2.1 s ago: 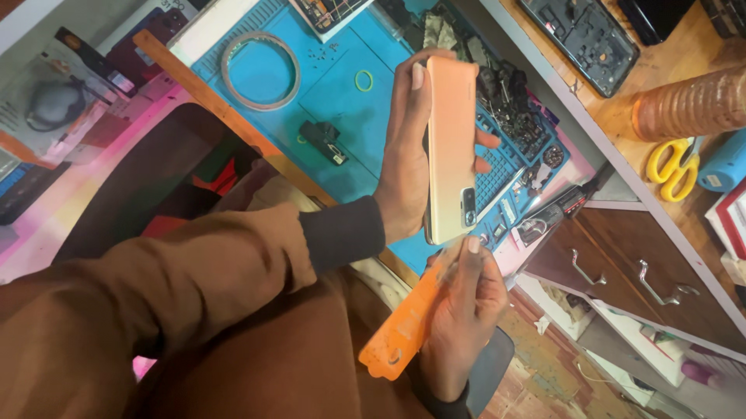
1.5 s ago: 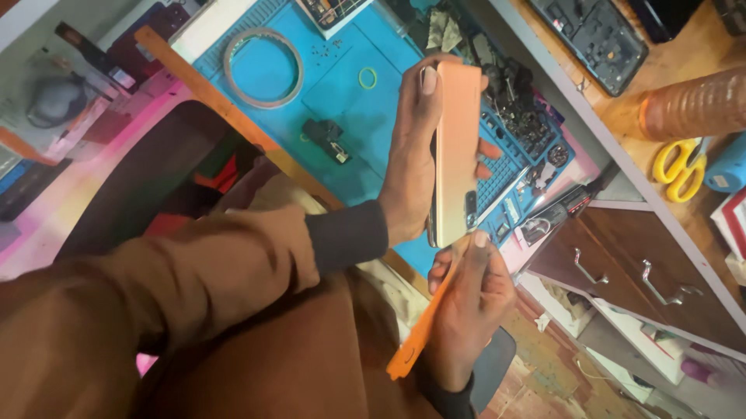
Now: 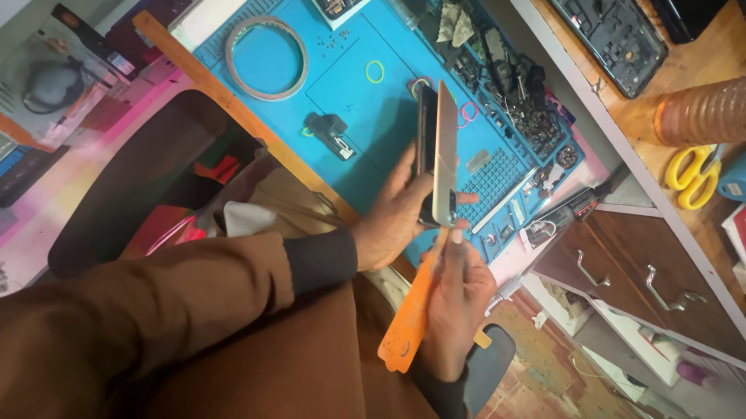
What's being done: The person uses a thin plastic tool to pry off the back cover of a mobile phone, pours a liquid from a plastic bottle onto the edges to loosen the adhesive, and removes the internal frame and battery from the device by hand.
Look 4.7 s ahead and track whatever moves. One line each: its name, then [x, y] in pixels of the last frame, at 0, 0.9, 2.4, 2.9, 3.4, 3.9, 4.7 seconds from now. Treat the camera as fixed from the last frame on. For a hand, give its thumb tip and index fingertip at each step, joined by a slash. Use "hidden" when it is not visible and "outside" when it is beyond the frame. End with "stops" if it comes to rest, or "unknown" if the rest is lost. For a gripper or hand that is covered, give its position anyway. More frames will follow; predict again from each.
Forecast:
peach phone back cover: [445, 154] [430, 148] [433, 149] [440, 164] [441, 165] [446, 162] [441, 169]
thin orange plastic pry tool: [413, 307] [410, 300] [415, 294] [417, 299] [418, 307] [418, 289] [417, 299]
left hand: [434, 171]/[430, 129] [413, 153]/[419, 121] [416, 157]/[429, 126] [428, 173]/[441, 150] [426, 177]/[436, 150] [429, 183]/[440, 149] [442, 151]/[454, 118]
right hand: [463, 240]/[436, 248] [446, 229]/[430, 261] [453, 221]/[436, 226] [448, 227]/[441, 218] [445, 233]/[439, 221] [454, 220]/[450, 206] [451, 232]/[435, 240]

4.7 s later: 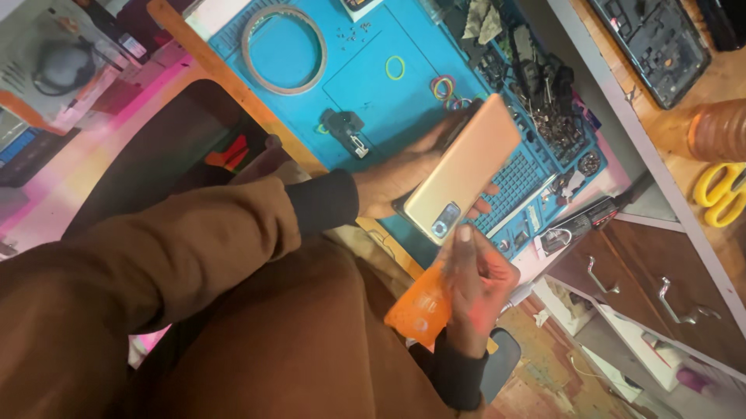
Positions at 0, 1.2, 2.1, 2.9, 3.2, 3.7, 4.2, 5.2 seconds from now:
peach phone back cover: [463, 170] [446, 152] [521, 134] [392, 159] [419, 173] stops
phone body with battery: [449, 161] [429, 149] [422, 109] [375, 80] [383, 103] [398, 111] [410, 128] [510, 207]
thin orange plastic pry tool: [424, 300] [439, 287] [452, 254] [465, 229] [472, 229] [645, 367] hidden hidden
left hand: [463, 151]/[477, 117] [452, 141]/[470, 116] [439, 107]/[425, 60] [391, 83]/[380, 24] [398, 116]/[394, 56] [412, 118]/[417, 66] [416, 103]/[434, 82] [510, 237]/[498, 103]
right hand: [465, 235]/[447, 242] [489, 220]/[472, 227] [528, 206]/[510, 203] [483, 118]/[496, 95] [488, 225]/[542, 194] [632, 320]/[637, 300] [601, 283]/[580, 282] [471, 287]/[519, 227]

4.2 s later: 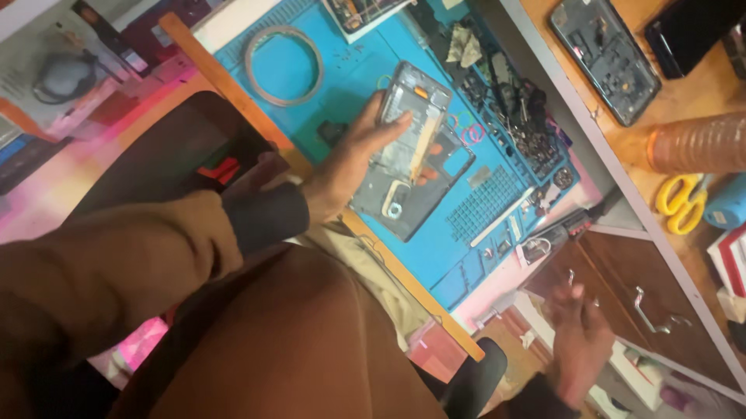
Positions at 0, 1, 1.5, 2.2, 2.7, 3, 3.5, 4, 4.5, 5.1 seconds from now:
phone body with battery: [402, 142] [493, 207] [507, 224] [526, 256] [539, 245] [551, 256] [513, 250] [501, 277] [473, 287] [440, 239]
left hand: [408, 119]/[422, 101] [494, 227]/[479, 118] [501, 253]/[486, 129] [527, 273]/[511, 157] [536, 271]/[510, 143] [461, 286]/[453, 122] [414, 337]/[391, 207] outside outside outside
right hand: [578, 286]/[560, 287] [461, 282]/[502, 226] [467, 291]/[513, 237] [476, 340]/[539, 264] [499, 333]/[553, 261] [559, 323]/[581, 290] [557, 287]/[549, 281] [561, 270]/[549, 282] [529, 267]/[526, 265] [454, 223]/[498, 197]

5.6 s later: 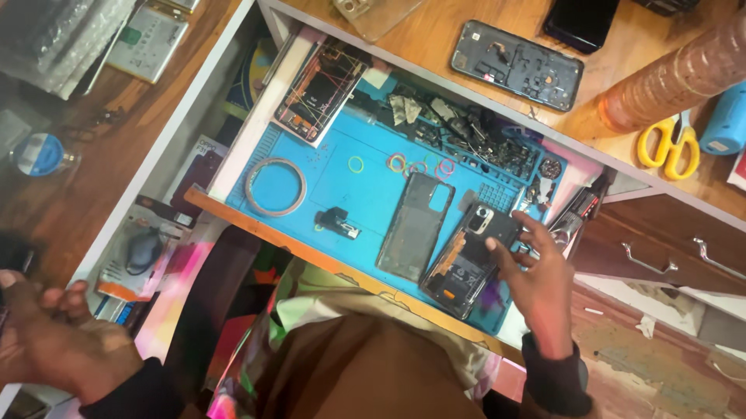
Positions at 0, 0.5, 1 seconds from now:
phone body with battery: [470, 258] [484, 264] [488, 265]
black phone with red rubber band: [9, 274] [53, 294] [53, 294]
left hand: [4, 289]/[27, 298] [432, 221]/[438, 193] [477, 187]/[495, 178]
right hand: [490, 246]/[517, 215] [509, 253]/[540, 221] [513, 256]/[545, 225]

